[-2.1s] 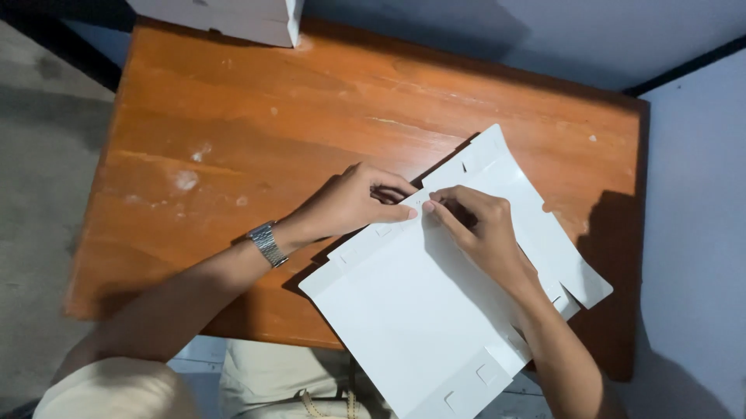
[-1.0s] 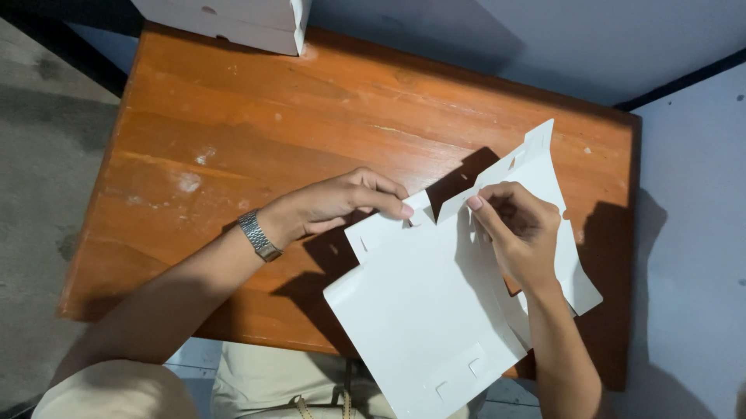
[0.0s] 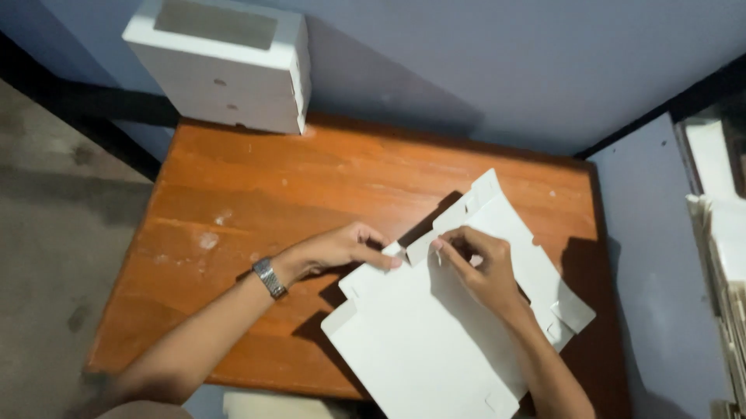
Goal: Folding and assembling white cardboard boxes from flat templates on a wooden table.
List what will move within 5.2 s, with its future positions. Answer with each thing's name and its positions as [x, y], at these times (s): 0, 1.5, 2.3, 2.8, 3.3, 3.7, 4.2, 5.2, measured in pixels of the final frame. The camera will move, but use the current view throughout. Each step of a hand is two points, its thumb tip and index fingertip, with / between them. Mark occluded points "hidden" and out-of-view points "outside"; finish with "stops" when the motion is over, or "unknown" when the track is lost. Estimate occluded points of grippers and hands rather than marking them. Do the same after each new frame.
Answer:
white cardboard box template with window: [458, 314] [461, 309] [459, 307] [462, 305] [468, 293] [469, 292] [473, 293] [381, 292]
left hand: [404, 268]/[404, 265] [400, 248]/[406, 245] [389, 241]/[400, 236] [374, 258]/[401, 236] [390, 226]/[394, 229] [395, 228]/[400, 225] [396, 228]/[402, 229] [357, 215]/[374, 188]
right hand: [437, 243]/[439, 243] [418, 264]/[408, 253] [426, 255]/[416, 247] [430, 250]/[421, 243] [427, 257]/[415, 244] [403, 275]/[402, 230] [398, 278]/[396, 232] [489, 221]/[493, 186]

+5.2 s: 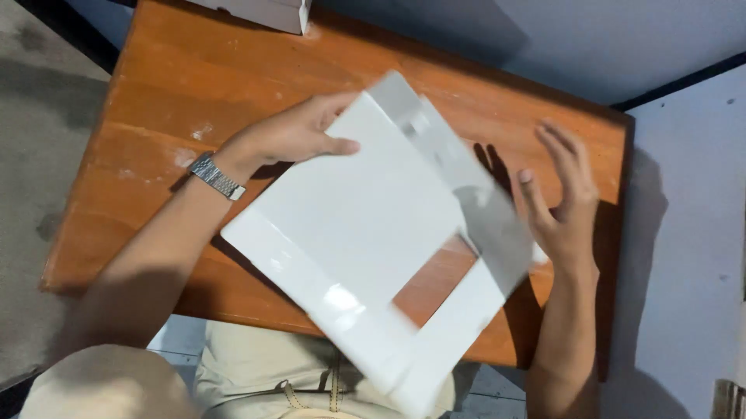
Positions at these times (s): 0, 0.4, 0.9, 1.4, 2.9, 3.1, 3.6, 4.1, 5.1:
white cardboard box template with window: [382, 239] [410, 207] [382, 278] [334, 308] [351, 294] [351, 292] [350, 287] stops
left hand: [364, 148]/[387, 117] [310, 33]/[375, 83] [376, 186]/[395, 177] [363, 220]/[382, 214] [450, 192]/[442, 190] [449, 191]/[445, 187] [453, 190]/[450, 184] [455, 190]/[451, 183] [424, 175]/[424, 186]
right hand: [519, 172]/[532, 130] [496, 180]/[500, 155] [669, 162]/[597, 187] [462, 210]/[459, 207] [465, 189]/[457, 203] [464, 188]/[456, 202] [467, 187]/[460, 203] [468, 186]/[461, 202] [472, 193]/[475, 168]

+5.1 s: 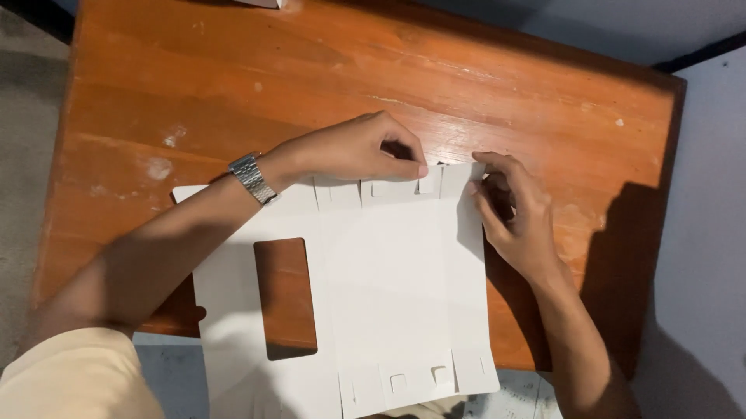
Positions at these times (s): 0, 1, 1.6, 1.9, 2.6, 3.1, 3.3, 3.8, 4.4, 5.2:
white cardboard box template with window: [344, 293] [352, 292] [353, 293] [353, 297] [382, 281] [393, 281] [394, 282] [395, 283] [394, 274] [404, 281]
left hand: [421, 173]/[422, 184] [431, 155]/[432, 175] [430, 157]/[429, 176] [426, 187]/[432, 173] [413, 184]/[404, 176] [428, 158]/[419, 172] [425, 158]/[427, 166] [427, 158]/[427, 166] [423, 165]/[392, 157] [417, 175]/[432, 169]
right hand: [478, 186]/[481, 158] [492, 176]/[492, 145] [496, 178]/[493, 147] [495, 178]/[497, 148] [527, 162]/[533, 136] [540, 155]/[546, 133] [543, 154]/[548, 134] [544, 155]/[550, 134] [539, 154]/[545, 134] [527, 164]/[525, 126]

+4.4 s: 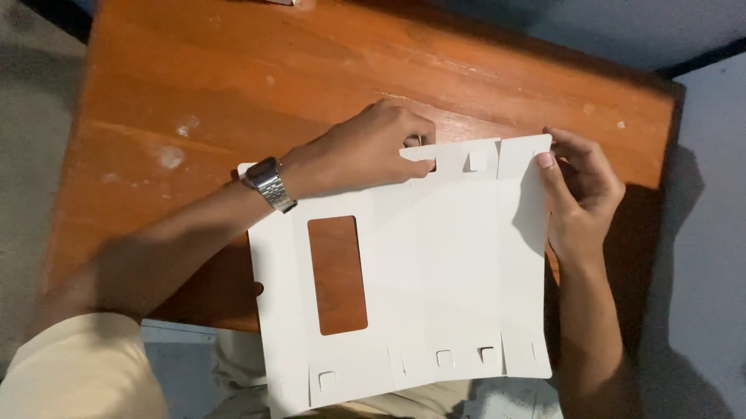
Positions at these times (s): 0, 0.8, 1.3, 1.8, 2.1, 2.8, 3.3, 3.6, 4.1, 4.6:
white cardboard box template with window: [399, 270] [408, 277] [420, 293] [419, 298] [421, 300] [421, 303] [426, 305] [436, 293] [457, 265] [467, 280]
left hand: [430, 163]/[400, 153] [424, 172]/[439, 167] [419, 206]/[427, 195] [428, 204]/[432, 201] [436, 206]/[443, 203] [437, 212]/[445, 206] [441, 214]/[440, 208] [428, 203]/[435, 178] [441, 162]/[450, 148] [456, 182]/[469, 170]
right hand: [544, 155]/[550, 136] [532, 164]/[530, 127] [470, 192]/[469, 166] [452, 198]/[451, 181] [455, 205]/[454, 193] [458, 208]/[457, 202] [448, 212]/[461, 201] [473, 197]/[480, 183] [532, 163]/[535, 151] [531, 181]/[531, 164]

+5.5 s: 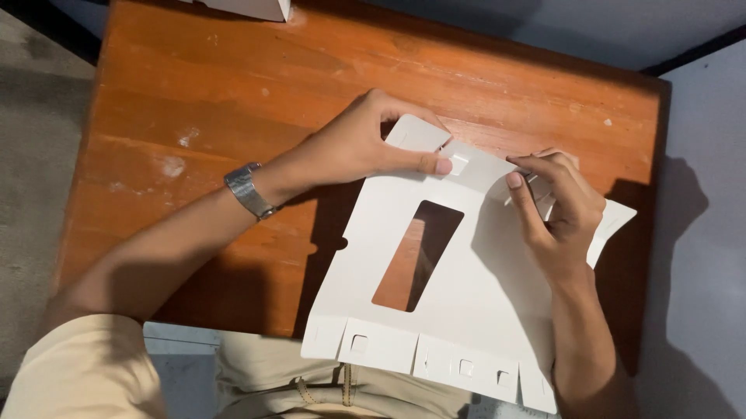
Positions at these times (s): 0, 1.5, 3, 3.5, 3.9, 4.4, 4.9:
white cardboard box template with window: [455, 268] [457, 270] [453, 287] [440, 264] [421, 252] [415, 254] [413, 251]
left hand: [450, 171]/[451, 156] [449, 124]/[452, 147] [454, 207]/[460, 168] [422, 140]/[421, 128] [371, 132]/[368, 122] [436, 206]/[460, 169] [423, 196]/[442, 180]
right hand: [511, 173]/[512, 159] [450, 203]/[466, 162] [497, 205]/[484, 203] [469, 194]/[489, 162] [436, 210]/[435, 198] [479, 168]/[486, 148] [496, 196]/[493, 177]

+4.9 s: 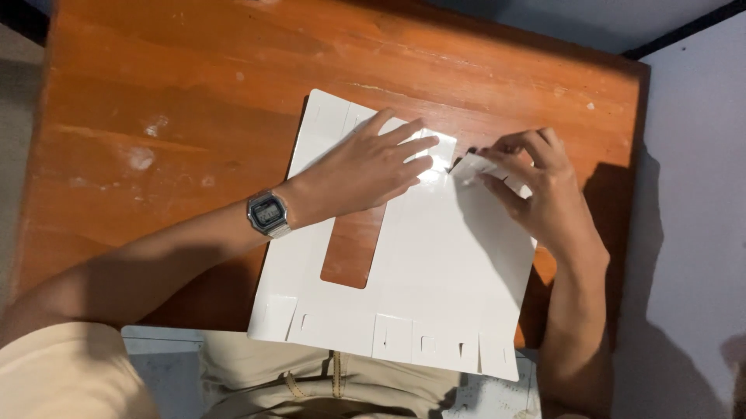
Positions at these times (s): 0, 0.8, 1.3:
white cardboard box template with window: [402, 239] [366, 244] [362, 242]
left hand: [411, 182]/[431, 164] [392, 141]/[433, 123] [408, 154]/[451, 121]
right hand: [484, 180]/[481, 160] [487, 171]/[486, 132] [488, 152]/[500, 102]

